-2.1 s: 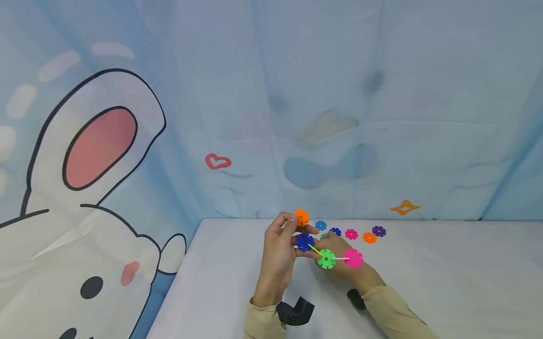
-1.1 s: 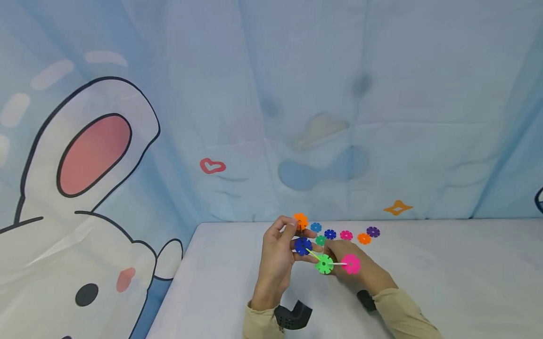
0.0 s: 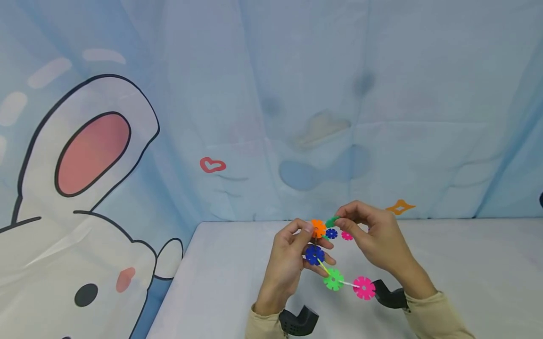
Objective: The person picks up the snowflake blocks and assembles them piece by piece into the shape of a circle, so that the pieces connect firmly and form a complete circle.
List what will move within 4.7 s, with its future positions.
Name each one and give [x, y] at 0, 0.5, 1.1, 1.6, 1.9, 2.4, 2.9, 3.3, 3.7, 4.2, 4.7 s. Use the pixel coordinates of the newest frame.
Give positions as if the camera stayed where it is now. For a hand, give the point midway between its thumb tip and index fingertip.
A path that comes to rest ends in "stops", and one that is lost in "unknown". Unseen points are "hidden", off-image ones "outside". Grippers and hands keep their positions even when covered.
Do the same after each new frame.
multicolored snowflake block chain: [322, 265] [321, 269] [318, 268] [302, 256] [305, 259] [307, 261] [311, 265] [312, 268] [314, 270] [313, 272] [314, 275]
green snowflake block: [331, 222] [332, 225] [326, 226] [296, 215] [301, 218] [304, 219] [304, 222] [308, 224] [312, 225] [317, 227] [318, 229]
green snowflake block: [322, 239] [322, 239] [322, 239] [322, 239] [325, 247] [328, 256] [329, 250] [334, 216] [333, 219] stops
left hand: [329, 227] [333, 231] [330, 230] [304, 222] [308, 221] [313, 225] [317, 228] [322, 227] [325, 229] stops
right hand: [349, 220] [346, 221] [339, 222] [334, 237] [336, 252] [340, 256] [345, 247] [348, 212] stops

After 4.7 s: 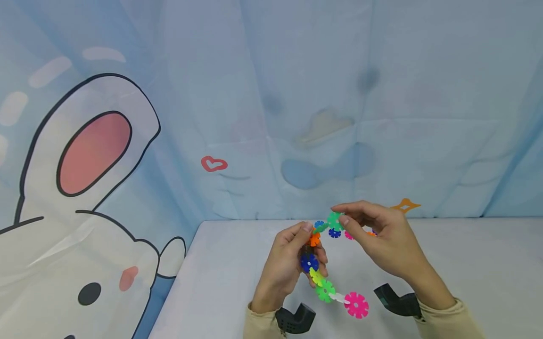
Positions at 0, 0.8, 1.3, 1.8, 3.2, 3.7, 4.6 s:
multicolored snowflake block chain: [316, 276] [315, 277] [314, 277] [313, 277] [307, 259] [313, 265] [320, 270]
green snowflake block: [320, 229] [319, 234] [320, 235] [319, 235] [283, 223] [295, 224] [304, 227]
green snowflake block: [335, 221] [333, 225] [332, 227] [332, 229] [285, 212] [299, 215] [308, 218]
light blue snowflake block: [319, 224] [319, 224] [319, 224] [319, 224] [319, 224] [327, 241] [330, 252]
left hand: [330, 232] [331, 234] [331, 234] [332, 233] [304, 216] [313, 220] [320, 221]
right hand: [350, 214] [348, 220] [348, 223] [346, 224] [336, 231] [336, 245] [340, 251]

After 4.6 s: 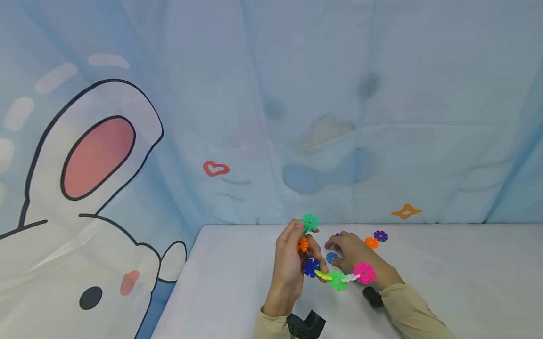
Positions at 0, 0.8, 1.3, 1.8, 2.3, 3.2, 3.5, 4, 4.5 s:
multicolored snowflake block chain: [322, 275] [322, 277] [324, 279] [327, 283] [329, 283] [320, 283] [314, 282] [315, 284] [308, 284]
green snowflake block: [305, 232] [305, 232] hidden hidden hidden hidden hidden [302, 238] [301, 247]
green snowflake block: [310, 222] [310, 222] [314, 224] [320, 227] [321, 229] [320, 229] [311, 227] [309, 228] [305, 234]
light blue snowflake block: [332, 257] [333, 219] [328, 222] [332, 226] [333, 228] [335, 228] [324, 226] [321, 225] [315, 231]
dark blue snowflake block: [337, 234] [337, 234] [337, 234] [337, 234] [337, 234] [337, 234] [337, 234] [337, 234] [347, 250]
left hand: [322, 225] [323, 225] [327, 227] [334, 228] [336, 230] [334, 231] [326, 229] [322, 228] [318, 224]
right hand: [342, 256] [347, 220] [344, 224] [346, 225] [348, 228] [345, 231] [353, 224] [347, 250] [353, 253]

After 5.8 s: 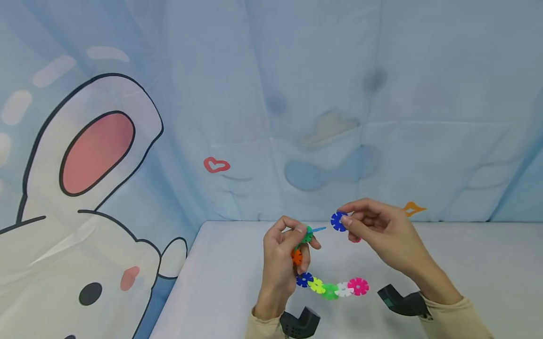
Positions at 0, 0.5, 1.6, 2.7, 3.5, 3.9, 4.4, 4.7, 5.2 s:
multicolored snowflake block chain: [312, 283] [315, 280] [318, 285] [317, 288] [324, 289] [323, 288] [323, 282] [325, 282] [327, 284]
green snowflake block: [306, 234] [314, 237] [312, 240] [310, 245] [310, 250] [310, 249] [302, 245] stops
light blue snowflake block: [319, 229] [322, 234] [321, 237] [321, 236] [319, 239] [320, 237] [307, 234] [306, 232] [311, 234]
dark blue snowflake block: [339, 221] [341, 227] [339, 236] [336, 230] [334, 232] [331, 232] [316, 223] [316, 222] [321, 224]
pink snowflake block: [356, 239] [356, 239] [356, 239] [356, 239] [354, 242] [356, 244] [345, 209] [341, 215] [342, 224]
left hand: [318, 225] [323, 231] [325, 231] [330, 227] [334, 228] [335, 229] [323, 222] [321, 221] [324, 223]
right hand: [355, 216] [357, 223] [348, 232] [365, 242] [361, 243] [364, 246] [358, 215] [356, 218] [354, 225]

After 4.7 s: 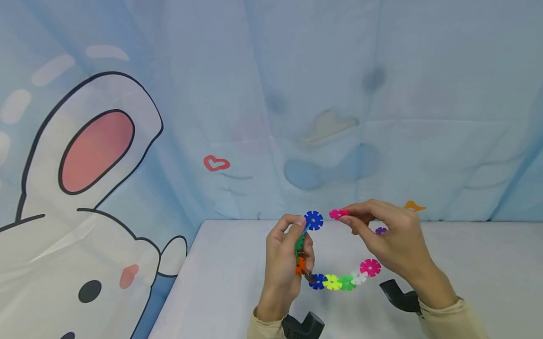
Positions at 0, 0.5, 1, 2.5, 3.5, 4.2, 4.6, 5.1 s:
multicolored snowflake block chain: [324, 282] [326, 284] [326, 283] [331, 289] [332, 287] [334, 287] stops
green snowflake block: [300, 243] [304, 245] [307, 247] [304, 248] [306, 248] [307, 249] [308, 251] [308, 254]
pink snowflake block: [339, 214] [337, 222] [338, 224] [331, 223] [331, 222] [333, 224] [333, 225] [328, 227]
orange snowflake block: [375, 239] [375, 239] [375, 239] [373, 241] [356, 213] [348, 219] [347, 221] [341, 224]
left hand: [320, 220] [324, 222] [328, 223] [323, 225] [326, 223] [327, 225] [327, 228] [326, 230]
right hand: [356, 217] [354, 224] [353, 224] [383, 243] [371, 211] [366, 215] [365, 219] [360, 223]

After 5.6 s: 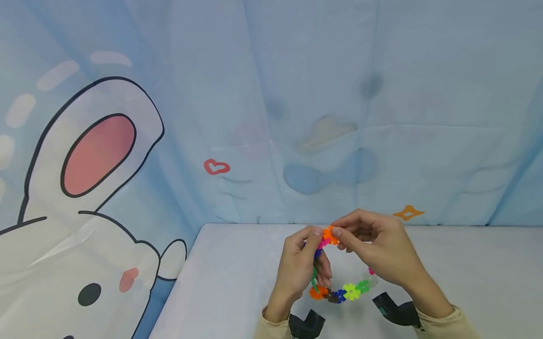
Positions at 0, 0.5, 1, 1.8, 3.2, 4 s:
multicolored snowflake block chain: [341, 295] [344, 294] [348, 295] [351, 293] [347, 277] [344, 266]
green snowflake block: [315, 272] [309, 274] [309, 275] [310, 276] [303, 272] [300, 271]
light blue snowflake block: hidden hidden hidden [307, 264] [298, 260] [294, 260]
dark blue snowflake block: [317, 254] [308, 250] [309, 250] [309, 252] [298, 249] [293, 250]
pink snowflake block: [323, 242] [311, 238] [313, 238] [313, 238] [299, 234] [294, 236]
orange snowflake block: [331, 235] [317, 228] [319, 227] [319, 227] [304, 222] [298, 223]
purple snowflake block: [380, 237] [380, 237] [386, 243] [339, 220] [315, 219] [313, 219]
left hand: [340, 233] [326, 228] [327, 229] [328, 227] [314, 224] [308, 226]
right hand: [348, 229] [384, 230] [395, 242] [357, 221] [363, 206] [356, 215]

